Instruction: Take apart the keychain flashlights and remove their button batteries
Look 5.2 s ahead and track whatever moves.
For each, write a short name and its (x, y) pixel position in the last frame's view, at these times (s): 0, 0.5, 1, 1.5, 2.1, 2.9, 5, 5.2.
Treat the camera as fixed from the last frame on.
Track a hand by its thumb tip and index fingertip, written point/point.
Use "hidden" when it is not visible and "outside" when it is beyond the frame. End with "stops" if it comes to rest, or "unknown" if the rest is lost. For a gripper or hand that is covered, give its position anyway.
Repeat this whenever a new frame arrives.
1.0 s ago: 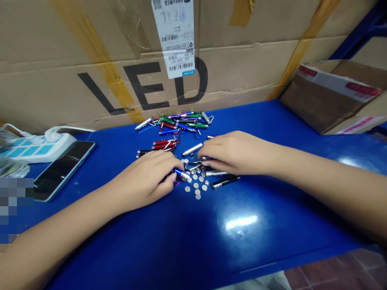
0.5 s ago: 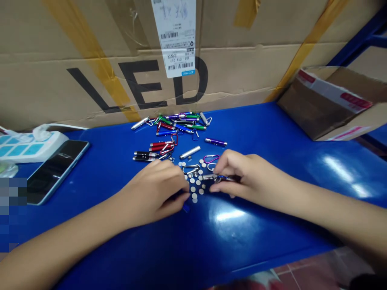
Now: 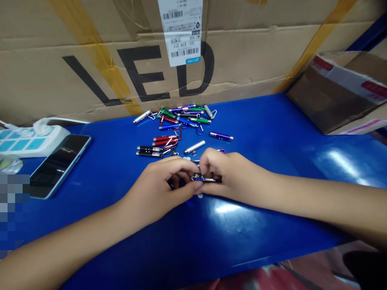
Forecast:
blue carabiner: (206, 179) (205, 170) (206, 176) (200, 166) (199, 165) (200, 156) (234, 143) (231, 141)
metal flashlight end cap: hidden (196, 176) (198, 182) (198, 178) hidden hidden (148, 190) (148, 190)
left hand: (200, 183)/(201, 176) (198, 185)/(200, 173) (200, 186)/(200, 181) (199, 183)/(194, 181) (190, 171)/(190, 167) (192, 168)/(195, 165) (159, 166)/(159, 168) (166, 174)/(167, 175)
right hand: (198, 187)/(205, 174) (208, 172)/(205, 173) (212, 177)/(206, 178) (200, 166)/(200, 172) (195, 164)/(200, 170) (198, 170)/(212, 174) (235, 148)/(240, 147) (235, 145)/(238, 143)

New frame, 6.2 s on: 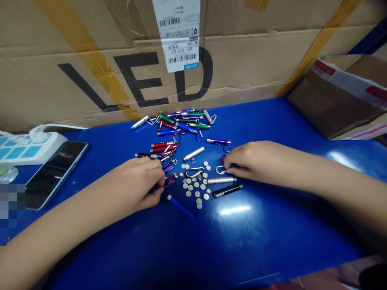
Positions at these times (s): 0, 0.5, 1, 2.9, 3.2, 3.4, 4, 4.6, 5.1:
purple carabiner: (169, 182) (193, 192) (198, 199) (228, 160) stops
red keychain flashlight: (162, 144) hidden hidden (170, 145) (177, 143) (182, 142) (165, 139) stops
left hand: (160, 185)/(159, 189) (181, 193)/(177, 200) (190, 199)/(189, 198) (160, 141)/(160, 144) (164, 145)/(163, 148) (163, 145)/(163, 148) (154, 156)/(150, 156) (163, 165)/(163, 167) (179, 166)/(179, 169)
right hand: (231, 167)/(233, 174) (200, 194)/(190, 185) (207, 198)/(205, 198) (186, 142)/(187, 146) unknown

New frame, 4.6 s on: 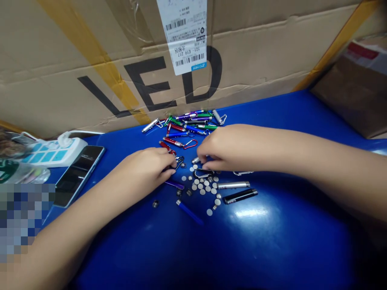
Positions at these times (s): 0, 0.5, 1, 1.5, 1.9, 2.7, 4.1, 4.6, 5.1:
blue flashlight barrel: (190, 213) (190, 213) (190, 213) (190, 213) (190, 213) (190, 213) (141, 165) (145, 175) (146, 178)
black carabiner: (204, 173) (203, 172) (203, 174) (256, 174) stops
silver flashlight barrel: (234, 185) (234, 185) (234, 185) (234, 185) (234, 185) (233, 183) hidden (152, 188) (158, 186)
black flashlight barrel: (240, 196) (240, 196) (240, 196) (240, 196) (240, 196) (240, 196) (153, 190) (151, 194) (160, 192)
purple flashlight barrel: (174, 184) (174, 184) (174, 184) (174, 184) (174, 184) (178, 183) hidden hidden (132, 183)
left hand: (172, 169)/(173, 171) (188, 170)/(188, 173) (195, 175)/(196, 175) (196, 178)/(196, 178) (170, 159)/(169, 158) (175, 188)/(178, 182) (141, 170)/(143, 170) (143, 181)/(146, 176) (145, 183)/(148, 175)
right hand: (206, 164)/(212, 167) (206, 165)/(211, 169) (211, 170)/(216, 175) (264, 168)/(259, 174) (248, 156)/(243, 156) (239, 185)/(232, 184) (154, 191)/(155, 182) (152, 196)/(154, 183) (225, 141)/(224, 136)

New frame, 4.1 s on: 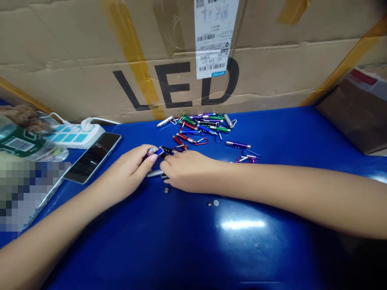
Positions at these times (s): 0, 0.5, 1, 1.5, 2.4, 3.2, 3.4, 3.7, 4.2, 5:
blue flashlight barrel: (157, 153) (156, 164) (157, 168) stops
purple flashlight barrel: (238, 145) (238, 145) (238, 145) (234, 142) (140, 161) hidden hidden hidden hidden hidden
left hand: (160, 154)/(160, 157) (158, 166)/(159, 164) (160, 169)/(161, 163) (157, 167)/(158, 162) (145, 162)/(146, 158) (171, 167)/(173, 156) (170, 160)/(169, 158) (172, 163)/(169, 163) (179, 162)/(173, 164) (178, 162)/(173, 164)
right hand: (167, 177)/(167, 170) (165, 181)/(166, 170) (235, 140)/(234, 137) (237, 144)/(234, 144) (171, 161)/(166, 152) (231, 175)/(224, 172) (223, 177)/(219, 176) (223, 178)/(219, 179) (221, 170)/(222, 173) (220, 169)/(224, 175)

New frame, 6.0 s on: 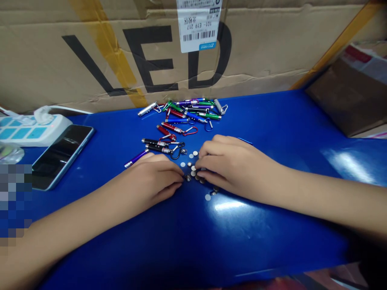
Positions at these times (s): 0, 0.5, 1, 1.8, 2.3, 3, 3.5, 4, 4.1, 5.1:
right hand: (199, 170)/(201, 171) (190, 179)/(193, 181) (196, 180)/(199, 191) (186, 155)/(182, 161) (176, 158)/(174, 159) (218, 181)/(215, 180) unknown

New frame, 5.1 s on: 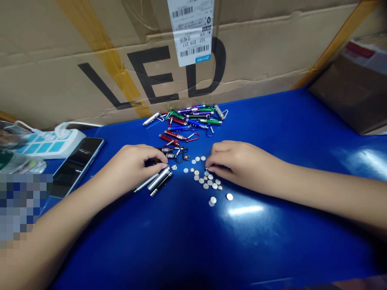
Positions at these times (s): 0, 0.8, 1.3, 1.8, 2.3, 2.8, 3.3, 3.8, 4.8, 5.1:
black keychain flashlight: (162, 156) (162, 156) (162, 156) (164, 156) (165, 157) (176, 143) (187, 144) (189, 151) (164, 163) (174, 172)
left hand: (168, 164)/(167, 164) (187, 156)/(189, 154) (169, 203)/(173, 199) (184, 179)/(185, 180) (162, 158)/(166, 155) (179, 149)/(187, 139) (181, 151)/(188, 143) (187, 157)/(192, 156) (166, 170)/(180, 152) (175, 180)/(185, 160)
right hand: (212, 166)/(210, 170) (208, 165)/(208, 168) (181, 174)/(184, 177) (198, 145)/(194, 142) (202, 144)/(199, 144) (191, 163)/(182, 145) (198, 146)/(212, 160) (201, 144)/(222, 165) (235, 164)/(247, 163) (243, 168)/(248, 169)

